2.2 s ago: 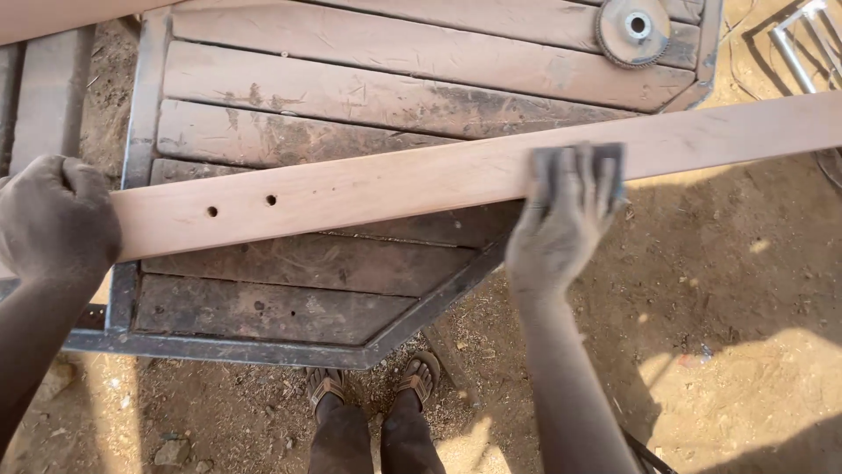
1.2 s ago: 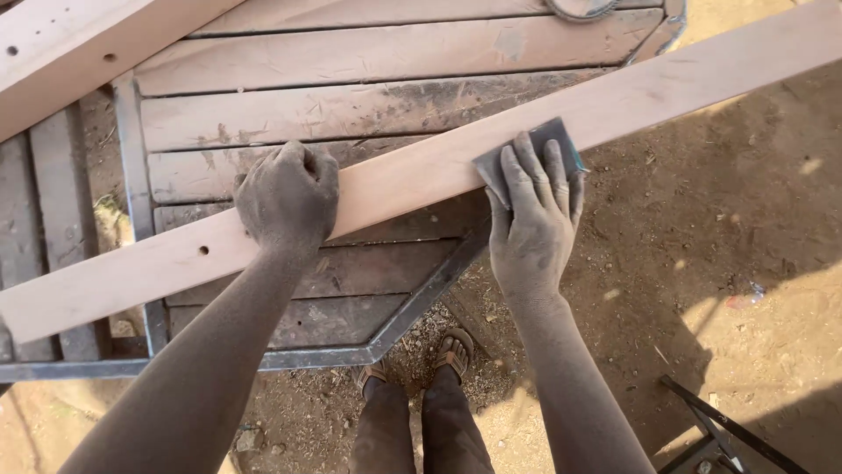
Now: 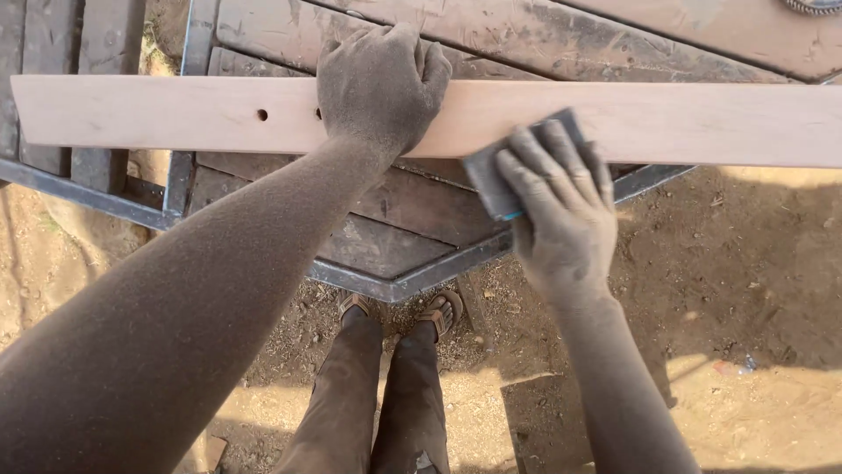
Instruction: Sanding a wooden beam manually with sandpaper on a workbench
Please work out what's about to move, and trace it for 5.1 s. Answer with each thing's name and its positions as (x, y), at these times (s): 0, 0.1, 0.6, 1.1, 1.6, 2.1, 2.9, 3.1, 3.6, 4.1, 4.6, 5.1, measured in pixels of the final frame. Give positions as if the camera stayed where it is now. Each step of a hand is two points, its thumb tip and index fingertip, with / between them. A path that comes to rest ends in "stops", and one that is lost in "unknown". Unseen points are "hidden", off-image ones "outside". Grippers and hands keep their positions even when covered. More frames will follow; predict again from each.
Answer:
long pale wooden beam with drilled holes: (480, 118) (486, 119) (496, 116) (507, 116) (517, 121) (545, 119) (531, 122) (530, 120) (520, 115) (551, 115) (378, 107) (221, 101)
folded dark sandpaper with teal backing: (526, 163) (657, 152) (611, 127) (618, 140) (625, 143) outside outside outside (831, 59) (486, 73) (585, 69) outside
left hand: (432, 49)/(416, 72) (437, 48)/(415, 75) (426, 47)/(408, 67) (428, 50)/(408, 70) (425, 57)/(406, 68) (430, 37)/(407, 79) (427, 42)/(404, 70) (430, 38)/(411, 69) (425, 34)/(404, 65) (404, 19)/(400, 37) outside/(2, 68) outside/(33, 92)
right hand: (508, 187)/(499, 153) (629, 170)/(637, 134) (580, 160)/(591, 111) (575, 182)/(587, 134) (584, 191)/(602, 129) outside (814, 97)/outside outside (770, 79)/(797, 40) (430, 80)/(443, 51) (566, 68)/(573, 35) outside

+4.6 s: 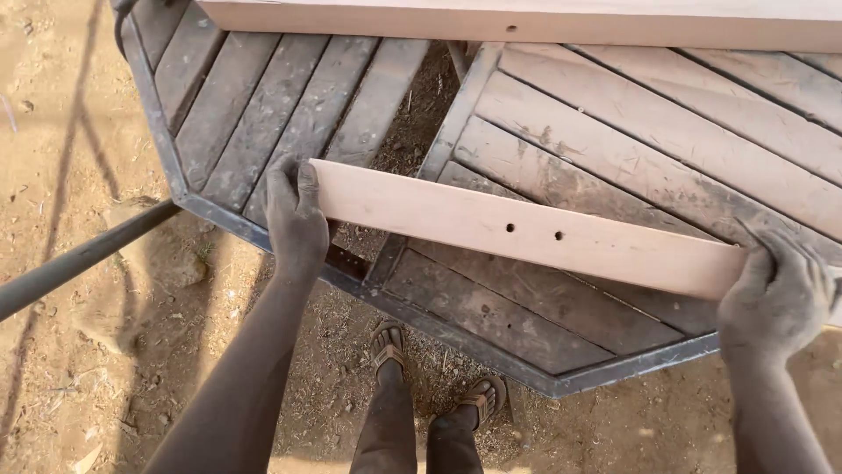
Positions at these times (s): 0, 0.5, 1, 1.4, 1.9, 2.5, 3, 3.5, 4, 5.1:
long pale wooden beam with drilled holes: (645, 258) (539, 236) (486, 225) (537, 231) (578, 207) (570, 181) (590, 181) (643, 193) (597, 193) (592, 192)
folded dark sandpaper with teal backing: (779, 253) (287, 162) (583, 182) (604, 183) (629, 103) (704, 121) (656, 177) (408, 151) (667, 232) (468, 179)
left hand: (304, 168)/(298, 159) (285, 197)/(310, 179) (276, 192)/(306, 177) (326, 198)/(309, 163) (325, 118)/(330, 150) (354, 165)/(332, 119) (367, 181)/(324, 113) (363, 182)/(325, 119) (367, 180)/(318, 122) (360, 179)/(318, 117)
right hand: (763, 249)/(765, 227) (250, 170)/(264, 155) (603, 209)/(603, 197) (610, 205)/(608, 217) (647, 125)/(635, 148) (711, 151)/(723, 109) (637, 173)/(645, 151) (350, 170)/(378, 138) (630, 226)/(656, 203) (425, 207)/(439, 172)

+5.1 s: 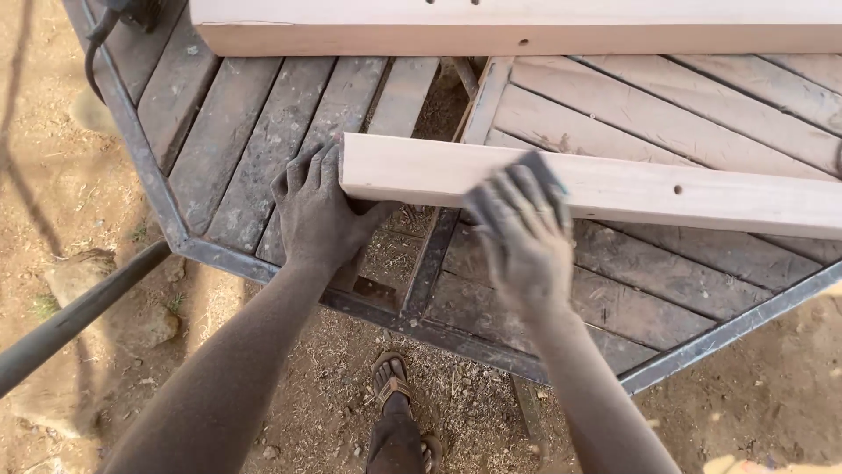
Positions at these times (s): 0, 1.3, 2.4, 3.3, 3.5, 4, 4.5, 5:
long pale wooden beam with drilled holes: (645, 192) (605, 188) (583, 185) (611, 190) (618, 185) (625, 184) (584, 177) (577, 164)
folded dark sandpaper with teal backing: (516, 192) (465, 163) (458, 158) (367, 129) (419, 143) (534, 193) (434, 181) (431, 159)
left hand: (391, 205)/(342, 144) (396, 206)/(346, 148) (399, 203)/(338, 144) (368, 202)/(342, 157) (390, 205)/(344, 148) (397, 205)/(341, 147) (391, 203)/(345, 141) (386, 191)/(341, 136)
right hand: (472, 227)/(483, 188) (430, 198)/(433, 165) (412, 174)/(432, 142) (310, 139)/(321, 126) (386, 186)/(388, 149) (493, 219)/(497, 187) (385, 199)/(401, 160) (377, 171)/(401, 130)

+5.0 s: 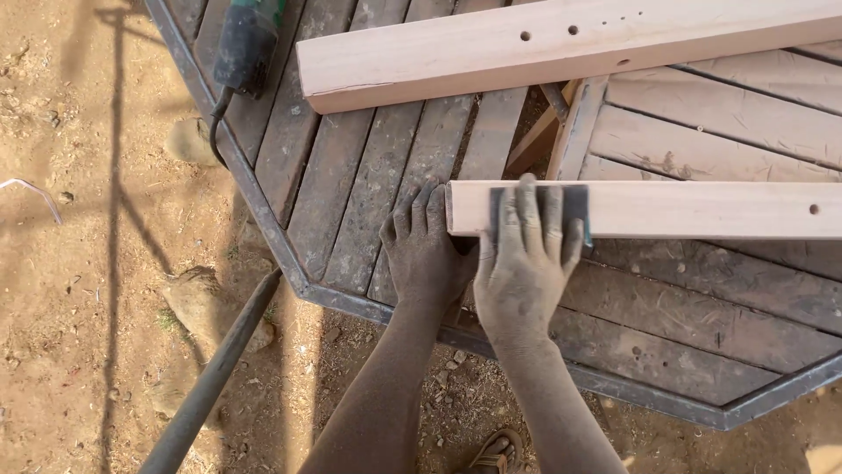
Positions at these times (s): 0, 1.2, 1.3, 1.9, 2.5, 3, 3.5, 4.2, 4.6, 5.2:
long pale wooden beam with drilled holes: (697, 211) (685, 211) (672, 207) (669, 206) (658, 208) (663, 206) (653, 209) (656, 207) (682, 205) (704, 207)
folded dark sandpaper with teal backing: (539, 213) (494, 199) (524, 210) (527, 210) (496, 206) (476, 223) (514, 242) (546, 243) (546, 237) (613, 219)
left hand: (483, 233)/(442, 188) (459, 224)/(436, 190) (486, 235)/(436, 191) (483, 235)/(434, 188) (466, 228)/(434, 189) (464, 228)/(436, 190) (475, 234)/(435, 191) (486, 234)/(435, 191) (489, 233)/(437, 189) (484, 238)/(437, 190)
right hand: (484, 226)/(507, 186) (450, 216)/(455, 183) (481, 218)/(494, 184) (491, 223)/(497, 187) (458, 228)/(459, 194) (442, 242)/(441, 208) (476, 263)/(481, 226) (505, 256)/(515, 225) (490, 247)/(501, 214) (569, 233)/(586, 198)

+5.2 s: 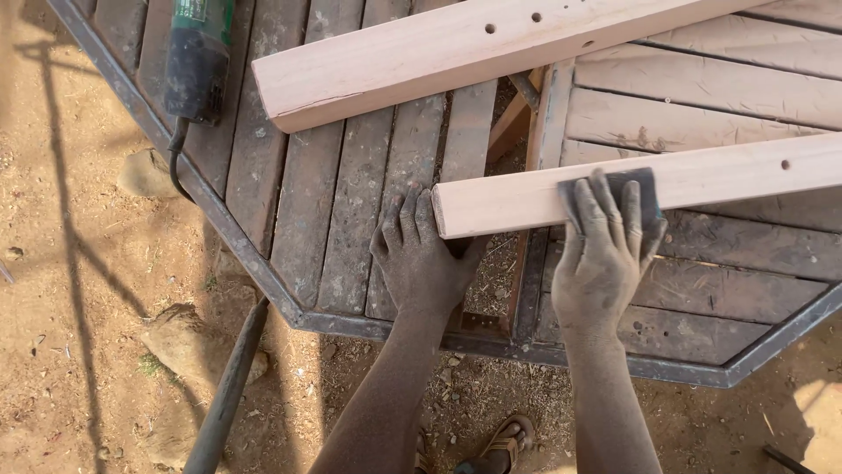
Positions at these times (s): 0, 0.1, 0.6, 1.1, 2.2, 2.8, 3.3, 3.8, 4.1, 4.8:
long pale wooden beam with drilled holes: (697, 176) (707, 176) (752, 170) (772, 168) (783, 182) (790, 182) (786, 183) (742, 192) (754, 184) (778, 169)
folded dark sandpaper with teal backing: (609, 200) (640, 217) (834, 193) (518, 200) outside outside (580, 185) (746, 167) (733, 161) (705, 149)
left hand: (481, 236)/(426, 194) (484, 235)/(426, 194) (487, 235)/(430, 190) (460, 239)/(433, 199) (492, 241)/(424, 206) (484, 242)/(436, 207) (484, 243)/(430, 207) (487, 243)/(424, 202) (471, 237)/(436, 205) (490, 237)/(437, 202)
right hand: (567, 219)/(580, 182) (595, 221)/(618, 189) (804, 202)/(812, 167) (482, 246)/(479, 208) outside outside (548, 226)/(542, 192) (698, 165)/(699, 142) (455, 189)/(464, 185) (665, 158)/(660, 146)

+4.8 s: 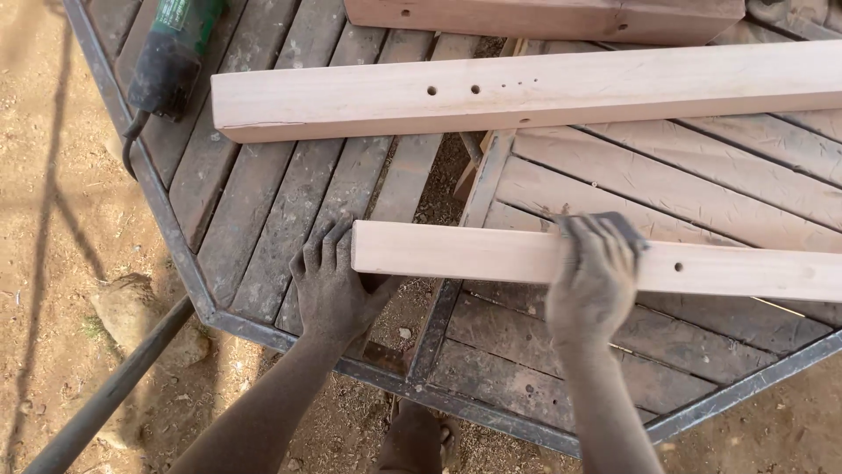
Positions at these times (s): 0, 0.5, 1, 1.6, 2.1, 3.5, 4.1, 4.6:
long pale wooden beam with drilled holes: (651, 267) (649, 263) (723, 290) (777, 295) (759, 275) (756, 275) (745, 271) (760, 277)
folded dark sandpaper with teal backing: (605, 233) (348, 237) (579, 241) (742, 274) (733, 278) (681, 301) (704, 308) outside
left hand: (403, 270)/(357, 227) (353, 259)/(338, 234) (402, 275)/(369, 231) (714, 277)/(680, 257) (620, 196)/(576, 219) (600, 201)/(567, 212) (592, 200)/(566, 221) (596, 197)/(567, 220)
right hand: (570, 233)/(571, 222) (343, 275)/(339, 245) (642, 246)/(614, 248) (796, 298)/(761, 270) (697, 293)/(734, 259) (666, 319)/(692, 289) (677, 322)/(717, 295) outside

